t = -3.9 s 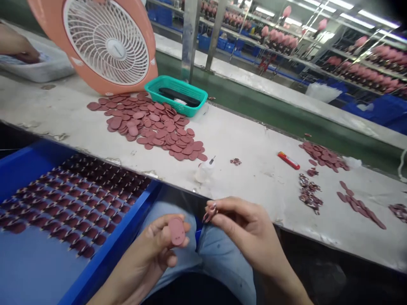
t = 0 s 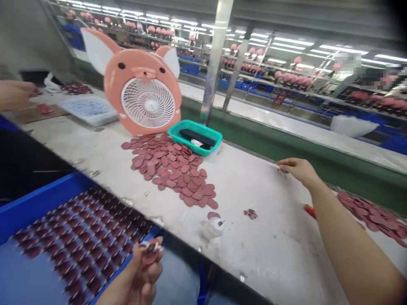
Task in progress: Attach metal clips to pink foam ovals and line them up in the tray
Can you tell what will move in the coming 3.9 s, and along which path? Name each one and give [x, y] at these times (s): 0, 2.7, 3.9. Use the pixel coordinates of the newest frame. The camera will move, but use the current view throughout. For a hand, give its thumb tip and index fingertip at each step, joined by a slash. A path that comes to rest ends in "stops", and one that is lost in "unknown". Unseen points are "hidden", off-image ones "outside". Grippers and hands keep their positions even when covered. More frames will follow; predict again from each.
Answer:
pink foam oval: [151, 247] [13, 272] [10, 289]
metal clip: [151, 247] [14, 270] [9, 286]
white glue bottle: [213, 229] [213, 229] [266, 277]
metal clip: [281, 170] [272, 221] [272, 221]
left hand: [140, 246]/[153, 243] [36, 265]/[32, 261] [214, 267]/[224, 236]

